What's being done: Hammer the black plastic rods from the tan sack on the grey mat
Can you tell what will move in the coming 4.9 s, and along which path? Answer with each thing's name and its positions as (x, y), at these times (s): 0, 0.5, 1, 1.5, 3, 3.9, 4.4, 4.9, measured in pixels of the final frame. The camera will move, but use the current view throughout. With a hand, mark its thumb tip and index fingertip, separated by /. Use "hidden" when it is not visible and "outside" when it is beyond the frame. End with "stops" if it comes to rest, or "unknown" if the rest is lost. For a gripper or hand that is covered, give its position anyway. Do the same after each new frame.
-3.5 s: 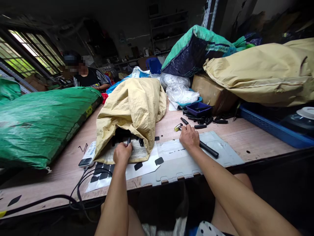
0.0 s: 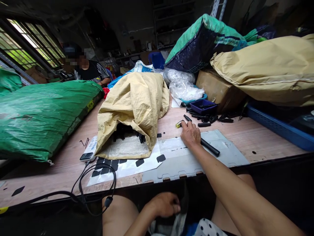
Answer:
black plastic rod: hidden (138, 137) (144, 148) (170, 144) (170, 145) (176, 196) hidden hidden
left hand: (183, 223)/(182, 220) (140, 134)/(138, 138) (148, 146)/(145, 143) (172, 146)/(170, 144) (171, 147)/(171, 144) (180, 204)/(182, 199) (181, 215)/(183, 209) (135, 131)/(136, 133)

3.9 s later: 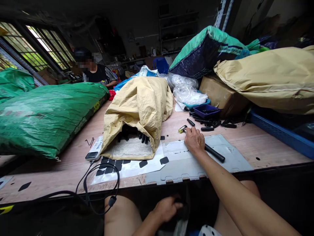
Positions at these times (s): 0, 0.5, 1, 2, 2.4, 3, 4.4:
small hammer with yellow face and black grip: (204, 146) (203, 145) (203, 145) (203, 145) (203, 141) (184, 150) (205, 147)
black plastic rod: hidden hidden (139, 135) (174, 147) (174, 149) (173, 148) (175, 149)
left hand: (182, 208)/(184, 203) (183, 219)/(185, 213) (139, 132)/(139, 134) (174, 150)/(173, 147) (175, 151)/(174, 147) stops
right hand: (187, 133)/(186, 131) (187, 133)/(187, 130) (187, 133)/(186, 131) (187, 132)/(187, 130) (189, 131)/(186, 127) (180, 149)/(174, 144) (188, 135)/(186, 131)

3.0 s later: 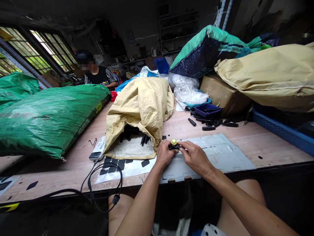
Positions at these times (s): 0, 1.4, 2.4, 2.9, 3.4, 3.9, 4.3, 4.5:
small hammer with yellow face and black grip: (185, 149) (207, 147) stops
black plastic rod: hidden hidden hidden hidden (140, 137) (138, 144) (174, 151) (175, 147)
right hand: (182, 148)/(175, 144) (190, 135)/(188, 131) stops

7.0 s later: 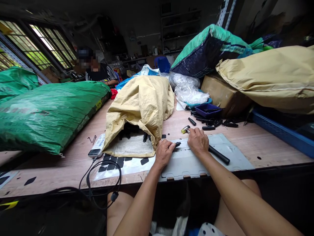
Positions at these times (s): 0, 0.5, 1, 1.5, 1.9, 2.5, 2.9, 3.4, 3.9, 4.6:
small hammer with yellow face and black grip: (207, 146) (207, 146) (207, 146) (207, 146) (207, 146) (207, 146) (207, 147) (207, 147) (201, 140) (193, 147)
black plastic rod: (175, 146) (174, 146) (176, 146) (182, 201) hidden hidden hidden hidden hidden hidden
black plastic rod: hidden hidden hidden hidden hidden (141, 134) (140, 139) (175, 147) stops
left hand: (174, 143)/(175, 148) (172, 142)/(173, 150) (174, 143)/(174, 151) (188, 218)/(186, 208) (180, 188)/(182, 185) (143, 131)/(142, 137) (141, 140)/(139, 141) (175, 149)/(175, 146) stops
right hand: (191, 134)/(190, 131) (191, 134)/(190, 131) (191, 134)/(190, 131) (191, 134)/(190, 131) (191, 133)/(190, 131) (191, 134)/(190, 132) (191, 134)/(190, 131) (191, 134)/(190, 131) (191, 133)/(188, 128) (188, 146)/(183, 140)

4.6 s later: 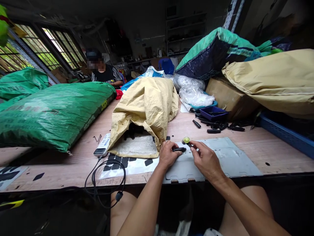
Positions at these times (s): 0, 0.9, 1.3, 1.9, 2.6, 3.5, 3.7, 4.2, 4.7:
small hammer with yellow face and black grip: (198, 150) (211, 149) (211, 149) (211, 150) (211, 149) (211, 149) (211, 149) (206, 141) (191, 149)
black plastic rod: (179, 149) (179, 147) (186, 212) hidden hidden hidden hidden hidden hidden
black plastic rod: hidden hidden hidden hidden (152, 140) (180, 151) stops
left hand: (180, 152)/(179, 149) (181, 148)/(181, 148) (193, 224)/(192, 216) (189, 213)/(188, 206) (154, 138)/(152, 141) (177, 153)/(177, 150) (179, 152)/(177, 148) stops
right hand: (193, 149)/(188, 143) (195, 136)/(194, 133) (195, 136)/(195, 134) (195, 135)/(195, 134) (195, 135)/(194, 134) (195, 135)/(195, 133) (195, 135)/(194, 133) (197, 134)/(195, 130) (186, 148)/(181, 143)

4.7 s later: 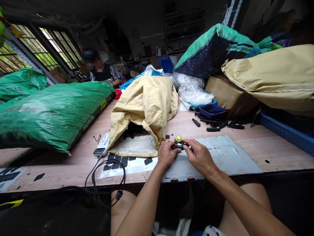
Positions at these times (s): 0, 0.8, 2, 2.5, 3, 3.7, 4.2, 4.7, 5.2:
small hammer with yellow face and black grip: (190, 147) (204, 142) (211, 146) stops
black plastic rod: (178, 147) (179, 148) (192, 176) hidden hidden hidden hidden hidden hidden
bunch of black plastic rods: hidden hidden hidden hidden hidden hidden (135, 131) (140, 135) (144, 140)
left hand: (179, 149)/(178, 147) (179, 150)/(177, 147) (192, 178)/(193, 174) unknown
right hand: (185, 146)/(180, 142) (195, 135)/(191, 131) (195, 134)/(195, 131) stops

